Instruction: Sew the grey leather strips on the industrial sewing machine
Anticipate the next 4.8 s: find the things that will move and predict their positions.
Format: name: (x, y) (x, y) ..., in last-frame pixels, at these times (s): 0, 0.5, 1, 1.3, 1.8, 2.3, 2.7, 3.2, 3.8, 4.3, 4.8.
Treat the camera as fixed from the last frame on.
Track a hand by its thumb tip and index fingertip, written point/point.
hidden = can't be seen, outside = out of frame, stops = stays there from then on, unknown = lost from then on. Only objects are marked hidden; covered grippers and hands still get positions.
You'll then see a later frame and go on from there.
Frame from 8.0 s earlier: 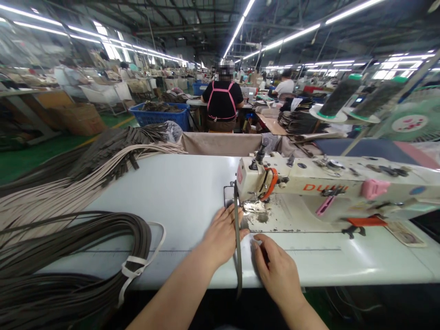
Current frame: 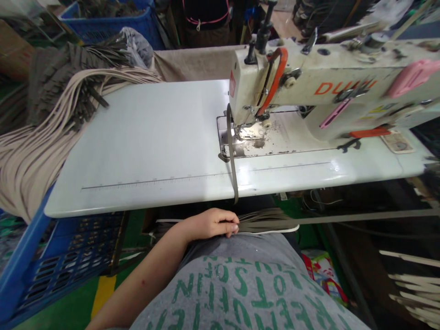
bundle of grey leather strips tied with white band: (230, 225) (236, 213) stops
grey leather strip: hidden (311, 233) (283, 242) (269, 215) (254, 169) (247, 165) (247, 161) (246, 160) (252, 155) (246, 159) (246, 157)
left hand: (240, 229)/(234, 234) (187, 209)/(184, 221) (265, 251)/(258, 255) (266, 213)/(253, 213) (218, 140)/(222, 138) (238, 152)/(246, 144) (238, 152)/(246, 143) (240, 154)/(244, 142) (226, 141)/(231, 135) (238, 150)/(243, 143) (238, 151)/(245, 141)

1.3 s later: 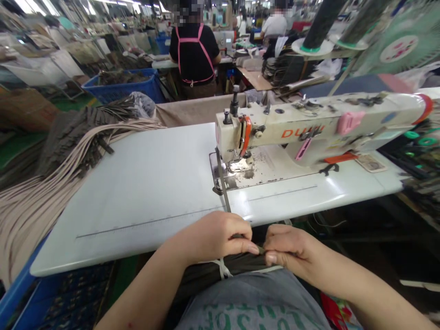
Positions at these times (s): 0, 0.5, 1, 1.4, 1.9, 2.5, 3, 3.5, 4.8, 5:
grey leather strip: (262, 250) (246, 201) (239, 197) (239, 193) (238, 192) (243, 187) (238, 191) (237, 189) (239, 194) (239, 193)
left hand: (258, 249)/(248, 250) (210, 176)/(214, 174) (229, 185)/(236, 177) (230, 185)/(236, 176) (232, 186)/(234, 175) (217, 176)/(221, 170) (229, 183)/(234, 176) stops
right hand: (263, 256)/(271, 275) (251, 214)/(246, 212) (244, 205)/(237, 196) (243, 203)/(236, 193) (241, 203)/(236, 193) (255, 200)/(249, 199) (243, 196)/(236, 187) (241, 195)/(235, 187) (246, 204)/(239, 192) (246, 204)/(240, 192)

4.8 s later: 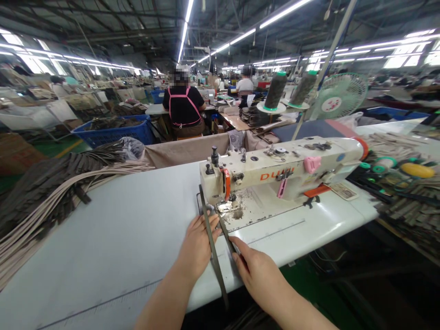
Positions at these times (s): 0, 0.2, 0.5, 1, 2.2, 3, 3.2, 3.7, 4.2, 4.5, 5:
bundle of grey leather strips tied with white band: (237, 323) (237, 323) (237, 323) (237, 323) (237, 323) outside outside outside outside stops
grey leather strip: (228, 240) (228, 238) (228, 239) (229, 243) (233, 252) stops
right hand: (236, 252)/(228, 237) (236, 252)/(229, 237) (237, 254)/(229, 238) (236, 259)/(230, 242) (247, 280)/(244, 255) (266, 312)/(253, 306) (267, 310)/(254, 308) (281, 312)/(274, 306) (329, 295)/(327, 301) outside outside

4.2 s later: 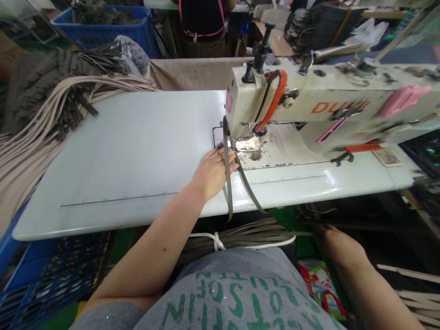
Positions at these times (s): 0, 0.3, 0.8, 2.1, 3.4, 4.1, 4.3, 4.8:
grey leather strip: (247, 187) (247, 188) (248, 188) (245, 190) (249, 180) (243, 173) (242, 168) (240, 162)
grey leather strip: hidden hidden hidden (262, 250) (262, 202) (251, 195) (249, 190) (246, 182)
right hand: (317, 232)/(313, 235) (275, 248)/(270, 245) (271, 253)/(268, 253) (262, 252)/(262, 259) (260, 203)/(252, 192) (251, 186)/(243, 175) (251, 184)/(242, 174) (249, 179)/(242, 168)

